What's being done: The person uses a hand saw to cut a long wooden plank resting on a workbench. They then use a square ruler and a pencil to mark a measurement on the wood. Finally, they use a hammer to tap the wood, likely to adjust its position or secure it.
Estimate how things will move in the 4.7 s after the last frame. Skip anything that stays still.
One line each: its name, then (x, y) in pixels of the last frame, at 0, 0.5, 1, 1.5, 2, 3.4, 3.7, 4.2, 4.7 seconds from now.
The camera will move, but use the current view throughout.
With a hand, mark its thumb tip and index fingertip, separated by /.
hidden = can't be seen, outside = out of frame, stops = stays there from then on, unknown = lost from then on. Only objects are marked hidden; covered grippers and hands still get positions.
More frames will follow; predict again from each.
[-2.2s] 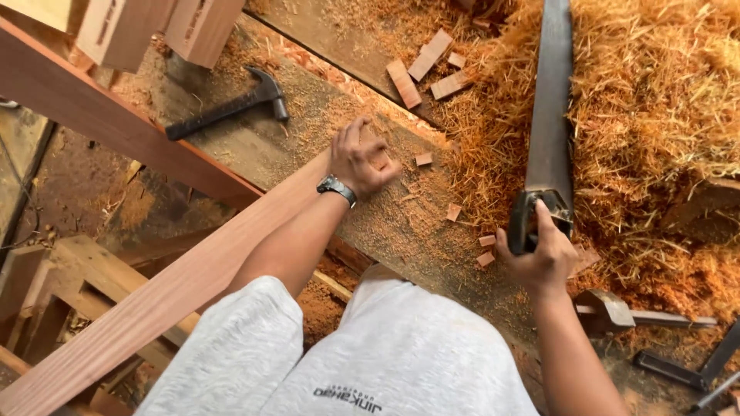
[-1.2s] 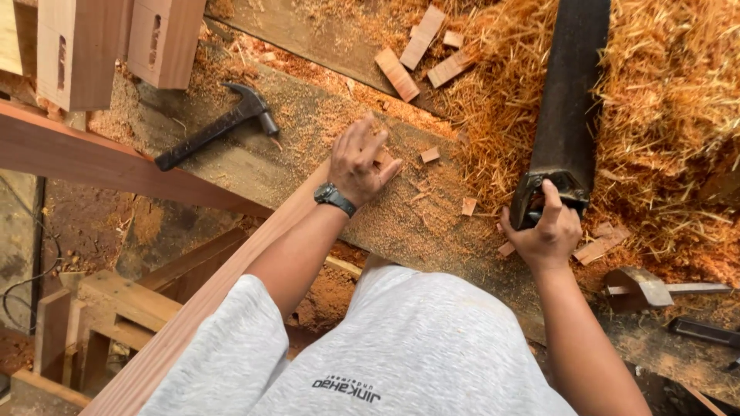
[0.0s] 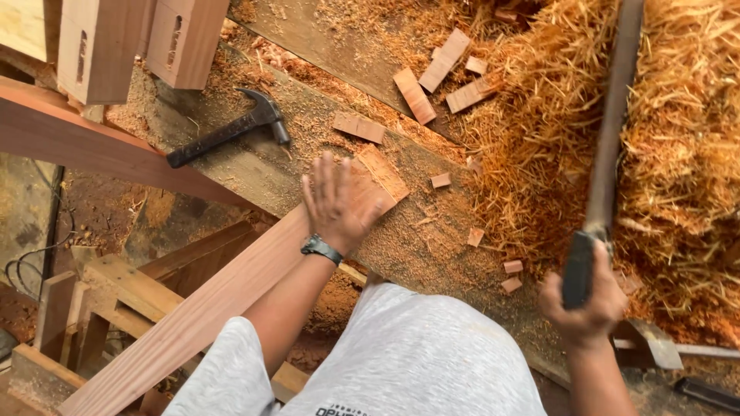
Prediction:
long pinkish wooden plank: (225, 291) (221, 316) (242, 322) (253, 317) (249, 318) (249, 319) (250, 311) (253, 313) (245, 319)
hand saw with black handle: (608, 150) (501, 231) (441, 254) (457, 276) (429, 240) (396, 205) (451, 271) (439, 260) (423, 223)
left hand: (377, 199)/(342, 157) (407, 237)/(375, 193) (356, 210)/(326, 180) (356, 206)/(328, 181) (359, 208)/(329, 181) (356, 202)/(329, 181) (356, 202)/(331, 180) (358, 203)/(331, 180) (357, 208)/(327, 183)
right hand: (563, 273)/(601, 247) (528, 324)/(550, 285) (498, 356)/(505, 325) (510, 369)/(516, 338) (487, 335)/(489, 305) (443, 299)/(443, 273) (501, 368)/(505, 342) (491, 353)/(495, 326) (473, 320)/(478, 285)

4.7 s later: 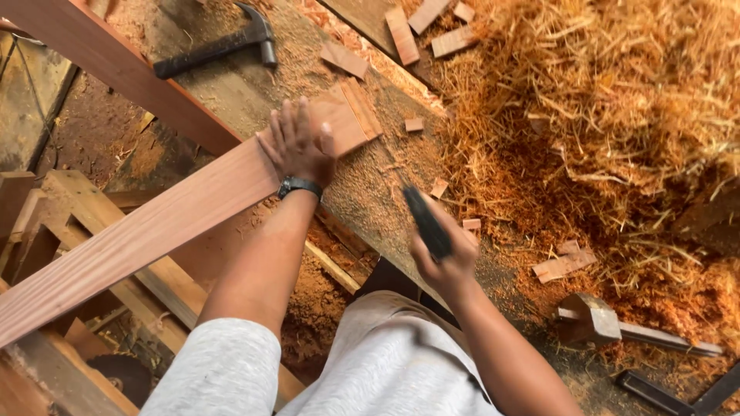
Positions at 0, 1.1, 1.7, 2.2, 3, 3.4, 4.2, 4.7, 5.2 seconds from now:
long pinkish wooden plank: (185, 208) (152, 197) (174, 199) (170, 175) (214, 199) (181, 219) (202, 218) stops
hand saw with black handle: (387, 150) (561, 81) stops
try square with black stock: (711, 395) (711, 395) (711, 395) (711, 395) (711, 395) (711, 395) (663, 346) (318, 105) (336, 121)
thin marking pencil: (709, 415) (709, 415) (709, 415) (715, 414) (725, 413) outside (564, 297) (439, 174) (426, 95)
left hand: (325, 123)/(301, 93) (258, 203)/(255, 192) (184, 214)/(186, 165) (183, 160)/(154, 169) (367, 169)/(342, 118) (392, 234)/(396, 191) (419, 232)/(426, 166) (289, 105)/(285, 125) (313, 121)/(322, 103)
right hand: (414, 231)/(425, 196) (412, 149)/(405, 123) (492, 194)/(495, 192) (705, 352)/outside (710, 404)/(730, 405) (714, 410)/(722, 409) (650, 362)/(669, 368) (389, 126)/(396, 123) (415, 96)/(415, 107)

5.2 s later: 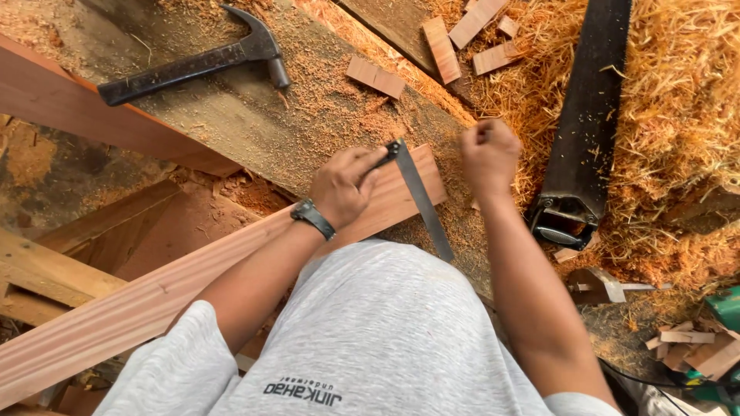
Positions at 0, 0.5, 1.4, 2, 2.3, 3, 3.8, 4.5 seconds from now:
long pinkish wooden plank: (214, 275) (214, 275) (214, 275) (214, 275) (214, 275) (214, 275) (214, 275) (277, 224)
try square with black stock: (412, 181) (411, 167) (410, 149) (409, 145) (409, 143) (409, 141) (417, 159) outside
thin marking pencil: (483, 134) (476, 157) (434, 146) (433, 147) (437, 142) (435, 146) (473, 167) (739, 351)
left hand: (375, 176)/(381, 154) (379, 165)/(385, 159) (381, 157)/(385, 154) (383, 154)/(384, 153) (383, 154)/(385, 152) (383, 154)/(385, 153) (386, 167)/(384, 153) (445, 221)/(432, 195)
right hand: (470, 133)/(468, 143) (487, 175)/(473, 165) (433, 168)/(428, 151) (432, 169)/(426, 153) (436, 166)/(431, 150) (436, 169)/(430, 155) (465, 178)/(458, 178) (685, 318)/(666, 312)

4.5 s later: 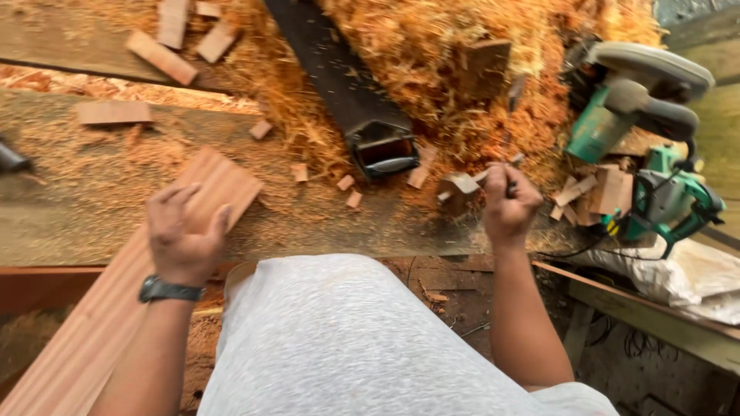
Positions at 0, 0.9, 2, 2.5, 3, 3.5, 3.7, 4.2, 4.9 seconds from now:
long pinkish wooden plank: (116, 306) (45, 412) (49, 402) (50, 390) (40, 414) outside outside outside outside
hand saw with black handle: (333, 69) (333, 69) (279, 197) (315, 217) (302, 207) (257, 186) (311, 208) (285, 203) (311, 217)
try square with black stock: (509, 127) (529, 190) stops
thin marking pencil: (499, 169) (534, 198) stops
left hand: (227, 207)/(196, 190) (156, 290)/(90, 314) (153, 162)/(137, 194) (155, 162)/(134, 196) (156, 165)/(145, 203) (152, 171)/(152, 215) (148, 167)/(140, 198) (189, 195)/(148, 203) (145, 197)/(150, 194)
right hand: (490, 172)/(482, 177) (418, 191)/(414, 170) (381, 279)/(374, 259) (426, 297)/(420, 273) (411, 279)/(408, 265) (366, 263)/(362, 247) (408, 275)/(406, 257) (381, 273)/(378, 257) (400, 285)/(393, 269)

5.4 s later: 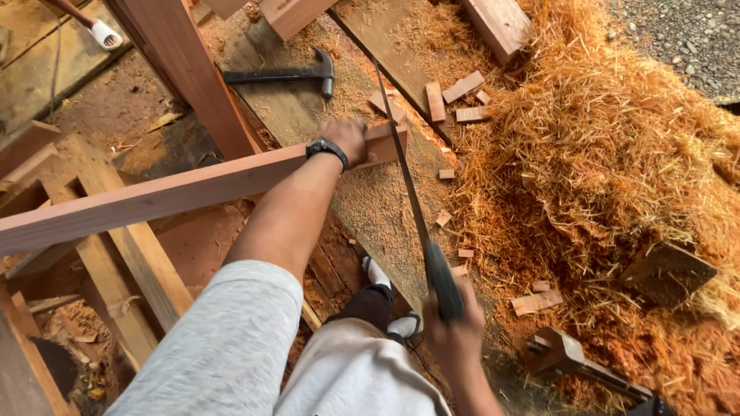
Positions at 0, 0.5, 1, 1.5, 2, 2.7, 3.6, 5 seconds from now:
long pinkish wooden plank: (197, 188) (191, 180) (193, 187) (192, 188) (192, 184) (196, 220) (171, 229) (130, 239)
hand saw with black handle: (414, 202) (392, 117) (393, 118) (400, 152) (471, 236) (515, 170) (515, 138) (515, 138)
left hand: (369, 142)/(360, 141) (367, 129)/(361, 143) (364, 137)/(362, 144) (366, 145)/(359, 144) (375, 151)/(354, 135) (354, 203)/(378, 174) (252, 220)/(212, 202) (135, 196)/(134, 195)
right hand: (432, 292)/(439, 278) (411, 220)/(416, 212) (407, 203)/(414, 198) (421, 246)/(424, 238) (477, 319)/(497, 301) (473, 239)/(480, 224) (363, 175)/(379, 142) (295, 161)/(301, 181)

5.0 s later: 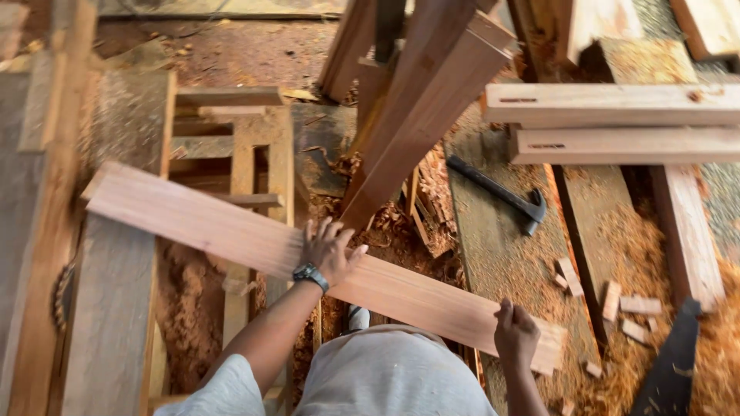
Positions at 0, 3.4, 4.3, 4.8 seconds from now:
black claw hammer: (499, 192) hidden hidden (429, 282)
left hand: (365, 247)/(351, 234) outside outside outside

